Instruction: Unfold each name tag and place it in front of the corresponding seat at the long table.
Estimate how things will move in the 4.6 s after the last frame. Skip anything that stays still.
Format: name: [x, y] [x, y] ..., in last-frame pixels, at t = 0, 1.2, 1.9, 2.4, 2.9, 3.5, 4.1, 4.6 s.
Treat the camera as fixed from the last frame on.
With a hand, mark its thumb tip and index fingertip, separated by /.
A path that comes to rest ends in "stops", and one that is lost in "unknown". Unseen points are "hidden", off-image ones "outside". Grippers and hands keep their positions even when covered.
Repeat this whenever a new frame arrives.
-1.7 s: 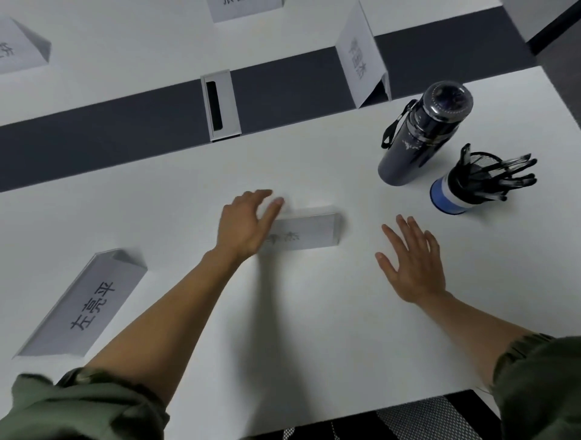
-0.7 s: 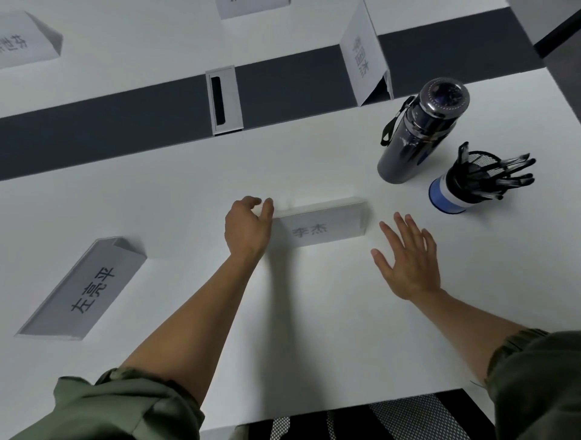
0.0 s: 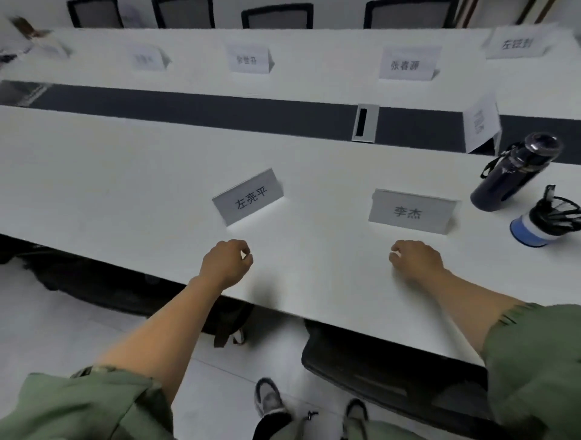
white folded name tag 左亮平: [249, 197] [238, 204] [213, 187] [213, 185] [202, 180] stops
left hand: [248, 252]/[248, 253] [122, 211]/[125, 207] [134, 202]/[134, 191] [135, 204]/[135, 193] [136, 205]/[136, 193] [134, 205]/[136, 197] [167, 241]/[184, 235] outside
right hand: [394, 254]/[393, 249] [226, 195]/[233, 172] [188, 172]/[199, 168] [218, 153]/[234, 164] [216, 152]/[208, 166] [215, 175]/[216, 182] [227, 300]/[239, 302] outside

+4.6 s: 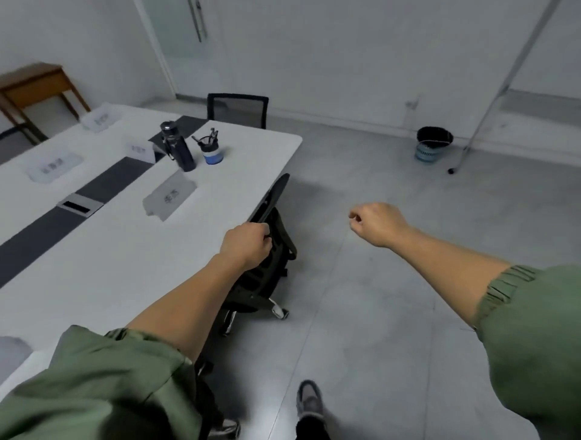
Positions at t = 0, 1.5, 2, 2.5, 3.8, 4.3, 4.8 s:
left hand: [266, 235]/[263, 240] [357, 64]/[353, 66] [327, 37]/[324, 40] [289, 31]/[285, 33] [165, 41]/[161, 45] [126, 61]/[124, 66] [105, 79]/[103, 85]
right hand: [353, 218]/[352, 220] [393, 60]/[392, 60] [352, 35]/[352, 36] [306, 26]/[305, 28] [167, 34]/[164, 37] [123, 54]/[118, 58] [91, 75]/[87, 79]

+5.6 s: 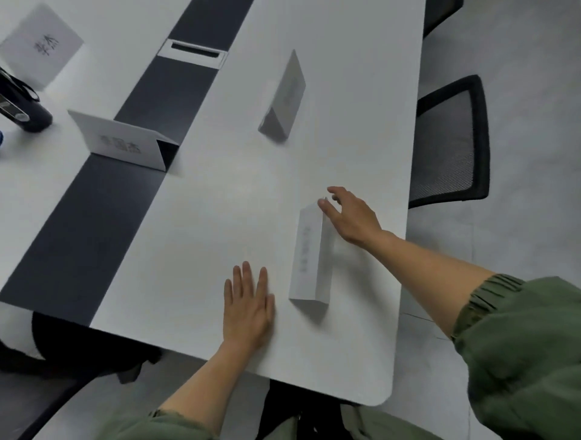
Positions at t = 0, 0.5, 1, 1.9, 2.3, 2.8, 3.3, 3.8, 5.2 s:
white folded name tag 左铉封: [311, 254] [299, 250] [315, 288] outside outside outside outside outside outside
left hand: [268, 295]/[259, 269] [267, 299]/[257, 272] [253, 319]/[248, 306] outside unknown
right hand: [321, 199]/[328, 190] [319, 197]/[310, 199] [329, 220]/[320, 235] outside unknown

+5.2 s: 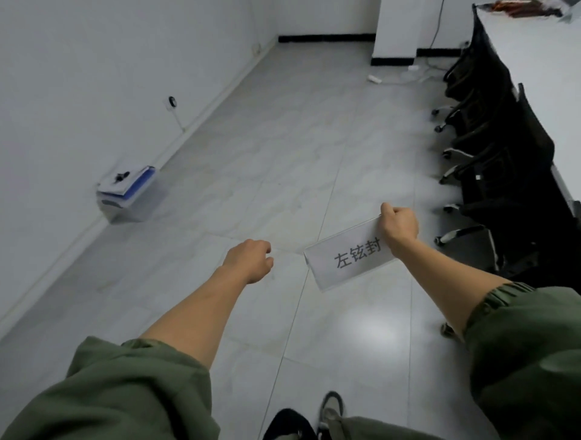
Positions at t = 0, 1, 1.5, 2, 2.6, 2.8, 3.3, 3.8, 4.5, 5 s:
white folded name tag 左铉封: [352, 254] [380, 97] [399, 53] [418, 27] [464, 4] [481, 0] outside outside outside outside
left hand: [270, 255]/[267, 246] [339, 86]/[338, 87] [364, 47]/[363, 49] [391, 20]/[390, 23] [439, 4]/[438, 8] [459, 0]/[458, 4] [520, 2]/[522, 6] [558, 29]/[559, 34] [549, 55]/[553, 57] outside
right hand: [388, 209]/[387, 224] [409, 71]/[405, 80] [423, 31]/[421, 36] [444, 11]/[439, 16] outside outside/[504, 1] outside/[558, 8] outside outside outside

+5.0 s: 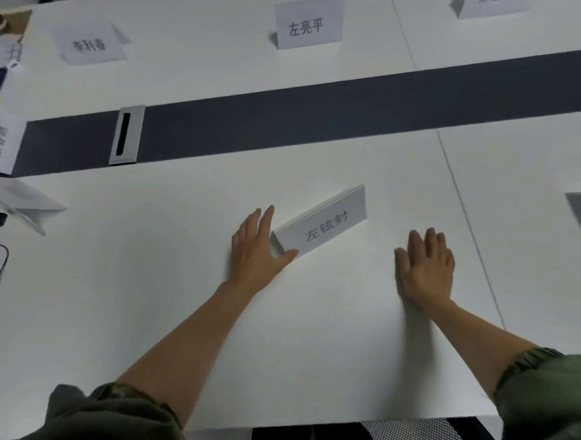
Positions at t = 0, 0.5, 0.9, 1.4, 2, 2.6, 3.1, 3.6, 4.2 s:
white folded name tag 左铉封: [322, 222] [322, 224] [326, 221] [333, 215] stops
white folded name tag 左铉封: [29, 204] [29, 204] [29, 204] [29, 204] [29, 204] [29, 204] [29, 204] [29, 204] [48, 217]
left hand: [296, 250]/[270, 207] [277, 239]/[286, 212] [277, 225]/[291, 202] [253, 241]/[253, 217] [59, 374]/[70, 349] outside outside outside/[4, 295] [1, 314]/[8, 294]
right hand: [404, 249]/[415, 237] [402, 256]/[419, 237] [401, 256]/[419, 237] [401, 257]/[416, 239] [216, 323]/[225, 301] [24, 373]/[45, 344] [27, 293]/[46, 280] [3, 232]/[35, 209] [42, 228]/[50, 216]

